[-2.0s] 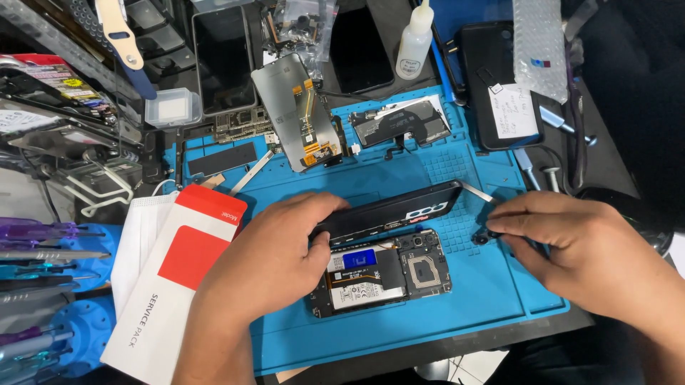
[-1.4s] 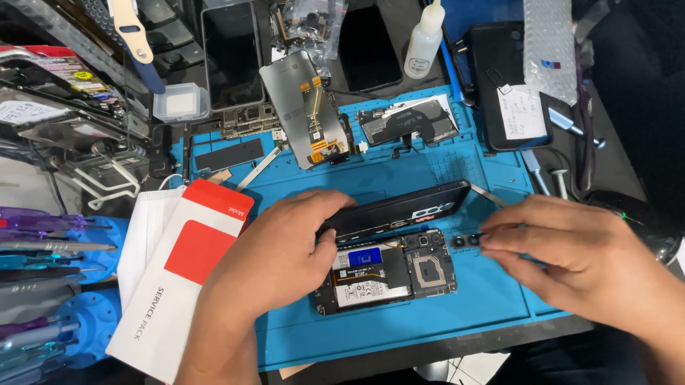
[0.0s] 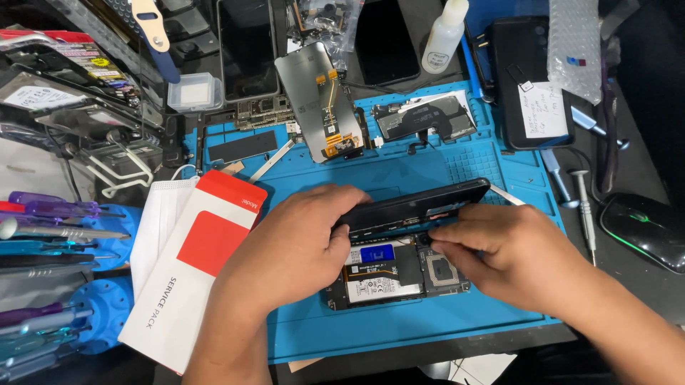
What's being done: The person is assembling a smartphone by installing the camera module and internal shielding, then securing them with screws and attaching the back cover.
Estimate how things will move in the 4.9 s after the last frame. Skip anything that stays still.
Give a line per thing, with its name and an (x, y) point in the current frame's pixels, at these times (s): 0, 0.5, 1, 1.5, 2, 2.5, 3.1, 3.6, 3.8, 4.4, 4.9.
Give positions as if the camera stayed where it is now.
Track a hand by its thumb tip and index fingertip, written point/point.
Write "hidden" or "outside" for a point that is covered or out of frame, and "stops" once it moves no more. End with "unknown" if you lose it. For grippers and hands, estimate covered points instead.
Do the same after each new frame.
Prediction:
black phone back cover: (413, 209) (413, 208) (414, 208) (413, 208) (412, 209) (414, 209) (414, 209) (414, 210) (413, 210) (408, 225) (406, 219)
left hand: (341, 227)/(366, 203) (341, 227)/(366, 204) (341, 227)/(366, 202) (342, 228)/(367, 203) (342, 227)/(367, 205) (343, 229)/(368, 204) (343, 229)/(366, 204) (343, 228)/(368, 203) (343, 230)/(366, 205) (331, 239)/(367, 221) (334, 235)/(362, 215)
right hand: (441, 247)/(430, 236) (438, 237)/(431, 225) (434, 242)/(431, 232) (445, 244)/(436, 229) (442, 250)/(420, 239) (487, 255)/(461, 232) (478, 250)/(452, 229) (462, 255)/(431, 234) (495, 239)/(494, 255) (506, 235)/(492, 219) (508, 261)/(488, 268)

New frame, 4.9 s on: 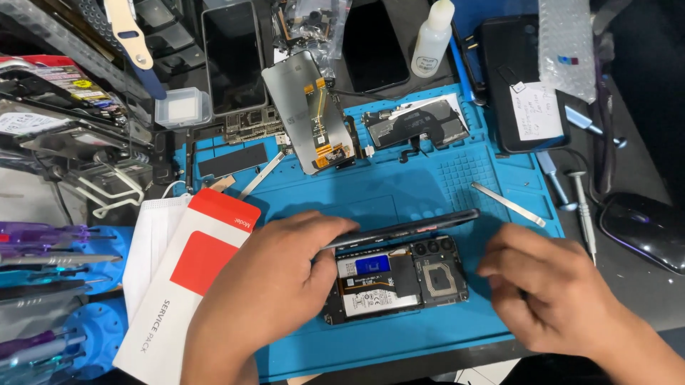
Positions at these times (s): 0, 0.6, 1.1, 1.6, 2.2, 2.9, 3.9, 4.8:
black phone back cover: (399, 230) (404, 238) (401, 248) (401, 251) (404, 231) (398, 229) (399, 279) (398, 289)
left hand: (325, 250)/(355, 226) (328, 264)/(350, 224) (360, 275)/(348, 227) (351, 278)/(344, 226) (328, 250)/(347, 216) (329, 246)/(353, 227) (340, 331)/(356, 286) (345, 346)/(364, 297)
right hand: (505, 270)/(485, 277) (553, 247)/(543, 250) (575, 316)/(583, 319) (542, 333)/(547, 341) (480, 262)/(455, 254) (503, 253)/(479, 244) (491, 302)/(475, 268) (474, 330)/(453, 256)

